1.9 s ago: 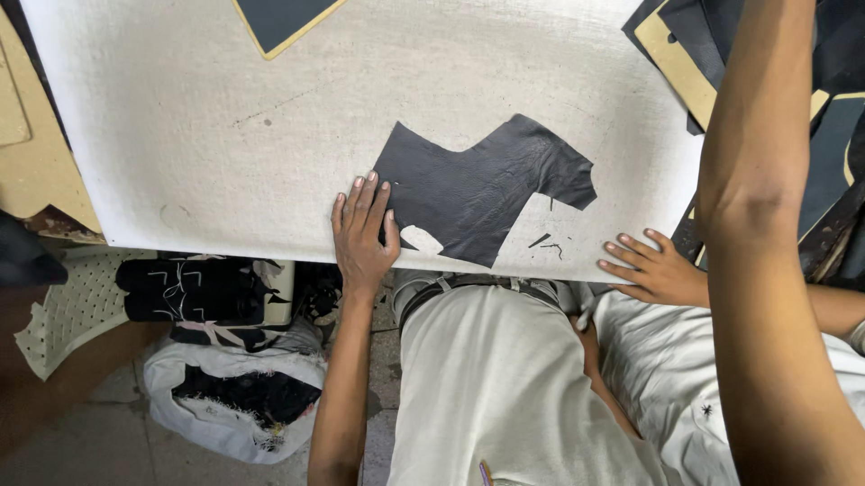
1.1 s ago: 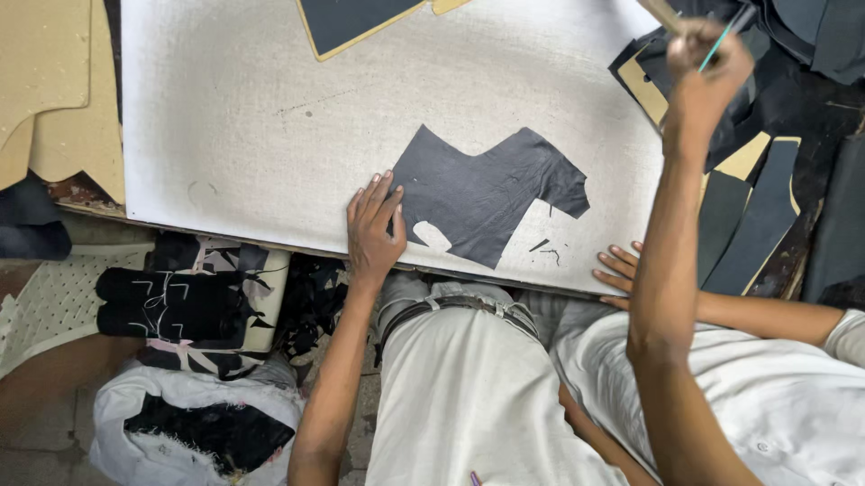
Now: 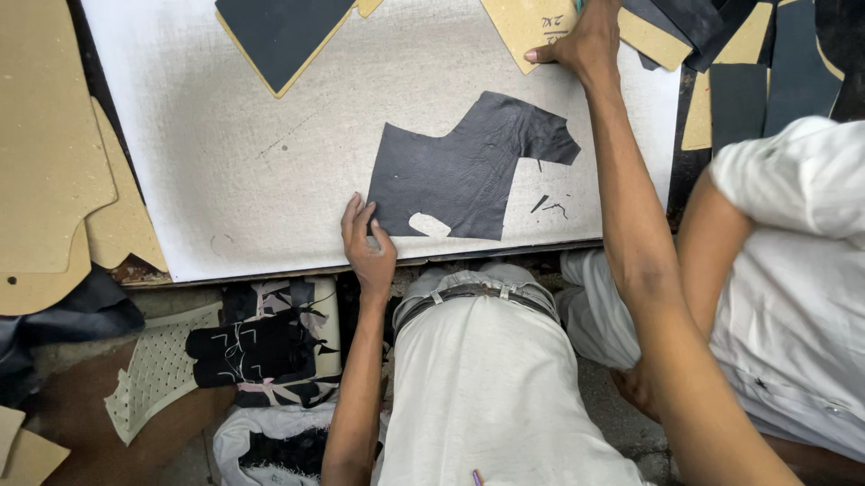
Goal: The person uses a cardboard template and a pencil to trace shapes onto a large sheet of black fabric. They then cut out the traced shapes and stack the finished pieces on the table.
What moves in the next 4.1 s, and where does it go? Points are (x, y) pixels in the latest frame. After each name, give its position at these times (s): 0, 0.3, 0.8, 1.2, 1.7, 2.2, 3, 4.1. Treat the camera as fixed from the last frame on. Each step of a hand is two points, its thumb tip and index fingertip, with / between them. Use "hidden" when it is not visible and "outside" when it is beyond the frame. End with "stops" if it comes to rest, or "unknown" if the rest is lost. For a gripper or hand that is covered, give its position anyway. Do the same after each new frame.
green-handled cutting knife: (578, 5) (613, 80) (521, 173) (519, 217) (467, 186) (483, 190) (508, 196) (404, 203)
small rectangular cardboard template with writing: (530, 24) (529, 58) (454, 187) (452, 187) (450, 186) (455, 194) (445, 190) (456, 197)
left hand: (373, 221)/(374, 202) (370, 226)/(374, 205) (406, 219)/(406, 205) (403, 220)/(403, 207) (469, 240)/(443, 191) (485, 247)/(465, 209) (462, 231)/(477, 187) (423, 186)/(490, 180)
right hand: (516, 47)/outside (582, 64)/(581, 72) (499, 178)/(507, 166) (493, 225)/(500, 197) (484, 207)/(470, 174) (424, 183)/(413, 154) (507, 196)/(512, 178) (402, 210)/(410, 189)

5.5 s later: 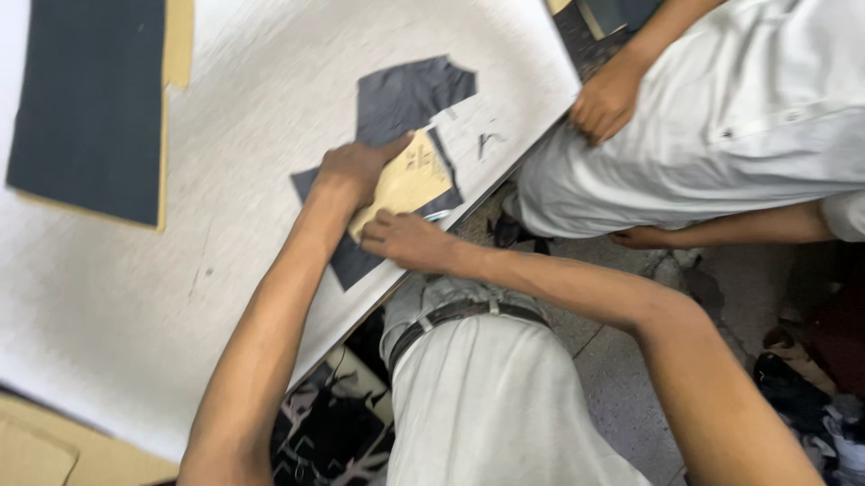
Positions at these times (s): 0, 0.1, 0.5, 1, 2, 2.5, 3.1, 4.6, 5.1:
green-handled cutting knife: hidden hidden (472, 150) (480, 58) (400, 6) outside (410, 93) outside (433, 107)
small rectangular cardboard template with writing: (403, 182) (402, 183) (391, 179) (378, 178) (207, 254) (207, 254) (207, 254) (206, 263) (217, 261)
irregular black fabric piece with a hole: (392, 119) (392, 119) (392, 119) (392, 119) (377, 154) (283, 295) (342, 321) hidden hidden
dark grey fabric rectangle: hidden hidden hidden hidden hidden (389, 157) (392, 162) outside outside
glossy black fabric rectangle: hidden hidden outside outside outside (361, 4) (389, 158) outside outside
left hand: (383, 166)/(413, 136) (366, 168)/(407, 138) (369, 197)/(397, 141) (402, 198)/(372, 136) (304, 202)/(296, 215) (281, 435)/(282, 441) (366, 353)/(353, 349) (227, 279)/(199, 320) (225, 273)/(218, 272)
right hand: (393, 248)/(367, 242) (397, 241)/(374, 235) (494, 187)/(470, 171) (476, 56)/(468, 46) unknown

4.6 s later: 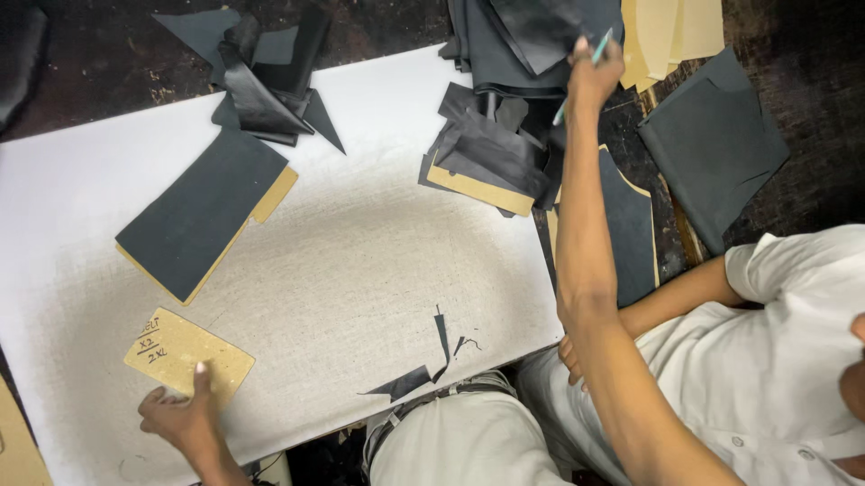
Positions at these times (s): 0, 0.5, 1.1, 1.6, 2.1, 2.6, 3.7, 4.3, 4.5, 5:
green-handled cutting knife: (595, 57) (437, 305) (436, 357) (484, 326) (470, 360) (498, 386) (450, 277) (392, 268) (362, 185) (353, 88)
small rectangular cardboard template with writing: (188, 358) (195, 364) (90, 421) (67, 398) outside stops
glossy black fabric rectangle: (538, 24) (529, 40) stops
bunch of thin black fabric scraps: (403, 383) (403, 383) (399, 377) (449, 334) (453, 372) hidden hidden hidden hidden hidden
crumpled black fabric offcut: (254, 88) (254, 88) (254, 88) (254, 88) (254, 88) (248, 74) (345, 389) outside outside (36, 249)
long triangular black fabric piece: (311, 97) (311, 97) (311, 97) (311, 97) (311, 97) (311, 97) (311, 97) (311, 97) (311, 97) (291, 97)
left hand: (205, 366)/(161, 390) (205, 362)/(202, 357) (129, 417)/(133, 406) (105, 412)/(89, 396) (203, 305)/(196, 295) (286, 49)/(246, 42) (278, 396)/(299, 376) outside outside (246, 370)/(234, 345)
right hand: (581, 32)/(595, 24) (423, 302)/(416, 306) (424, 373)/(435, 351) (462, 340)/(488, 326) (467, 378)/(475, 368) (482, 394)/(495, 390) (421, 287)/(424, 273) (360, 268)/(367, 254) (332, 185)/(347, 185) (326, 72)/(332, 85)

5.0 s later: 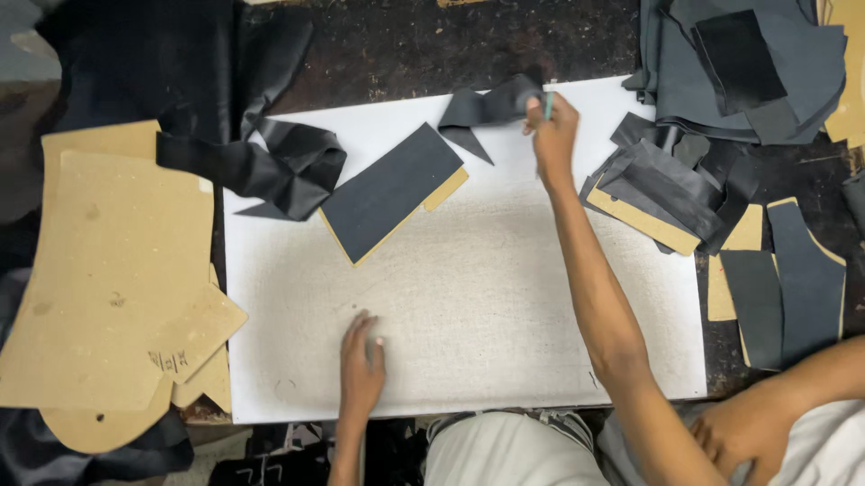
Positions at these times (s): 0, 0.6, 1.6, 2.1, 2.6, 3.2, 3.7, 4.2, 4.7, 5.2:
green-handled cutting knife: (547, 105) (488, 348) (606, 364) (616, 356) (637, 358) (639, 361) (646, 372) (650, 372) (666, 377) (545, 417)
small rectangular cardboard template with writing: (193, 333) (193, 333) (193, 333) (193, 333) (193, 333) (193, 333) (233, 340) (271, 346) (308, 353) (483, 412)
long triangular black fabric piece: (489, 108) (476, 315) (477, 336) (476, 341) (475, 333) stops
left hand: (383, 340)/(376, 315) (397, 354)/(415, 330) (402, 373)/(396, 341) (455, 364)/(436, 330) (531, 385)/(524, 345) (425, 389)/(422, 363) (255, 324)/(246, 315) (270, 311)/(260, 305) (286, 384)/(277, 377) (442, 436)/(445, 419)
right hand: (528, 89)/(528, 101) (483, 348)/(476, 327) (582, 350)/(581, 349) (589, 344)/(597, 359) (602, 346)/(614, 357) (625, 351)/(635, 355) (641, 345)/(629, 351) (648, 348)/(634, 354) (653, 362)/(638, 355) (527, 413)/(530, 419)

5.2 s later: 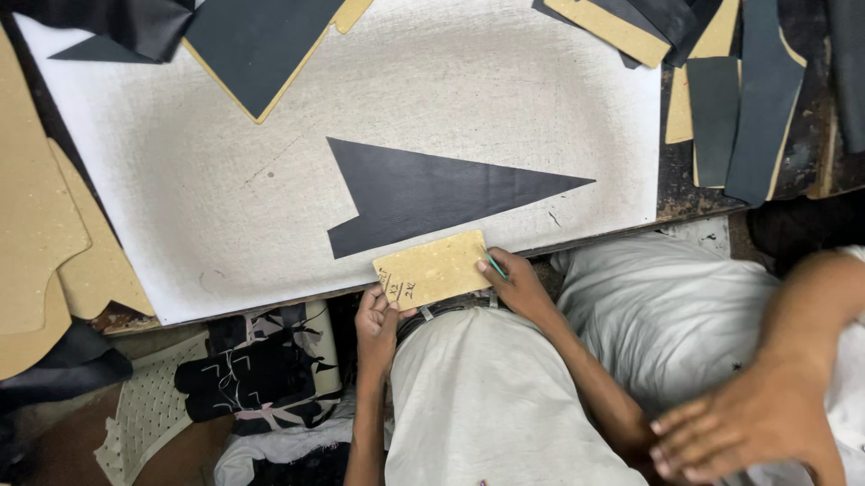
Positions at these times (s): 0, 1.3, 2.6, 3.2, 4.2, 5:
green-handled cutting knife: (496, 266) (501, 219) (498, 213) hidden (465, 172) (371, 218)
small rectangular cardboard template with writing: (432, 269) (419, 201) (421, 201) (428, 199) (411, 208) (429, 202)
left hand: (394, 301)/(395, 285) (381, 249)/(378, 240) (383, 249)/(380, 237) (460, 257)/(434, 212) (441, 233)/(437, 185) (418, 208)/(423, 173)
right hand: (478, 265)/(481, 271) (476, 222)/(485, 221) (477, 219)/(484, 210) (397, 203)/(369, 182) (468, 187)/(467, 170) (376, 234)/(374, 217)

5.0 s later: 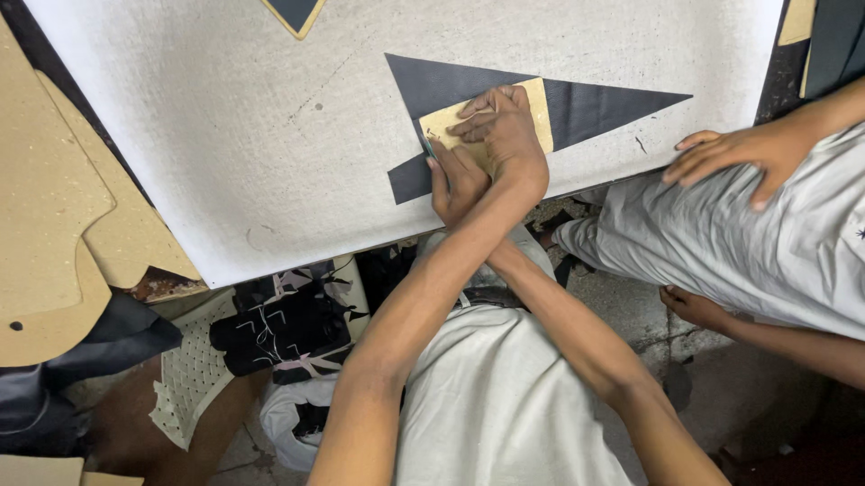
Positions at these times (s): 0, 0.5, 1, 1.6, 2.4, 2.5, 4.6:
green-handled cutting knife: (431, 149) (469, 189) (499, 222) (588, 129) (625, 97) (619, 94) (628, 238)
small rectangular cardboard template with writing: (487, 128) (491, 129) (482, 125) (483, 135) outside stops
long triangular black fabric piece: (480, 105) (480, 105) (480, 105) (480, 105) (480, 105) (456, 81) hidden
small black fabric triangle: hidden hidden hidden (577, 108) (568, 114) (560, 115) hidden
left hand: (474, 136)/(483, 92) (484, 131)/(491, 94) (486, 139)/(484, 89) (486, 157)/(469, 103) outside (460, 34)/outside unknown
right hand: (438, 168)/(434, 147) (431, 152)/(433, 132) (499, 230)/(500, 213) (589, 142)/(582, 132) (588, 112)/(617, 94) (585, 113)/(610, 98) (596, 234)/(611, 221)

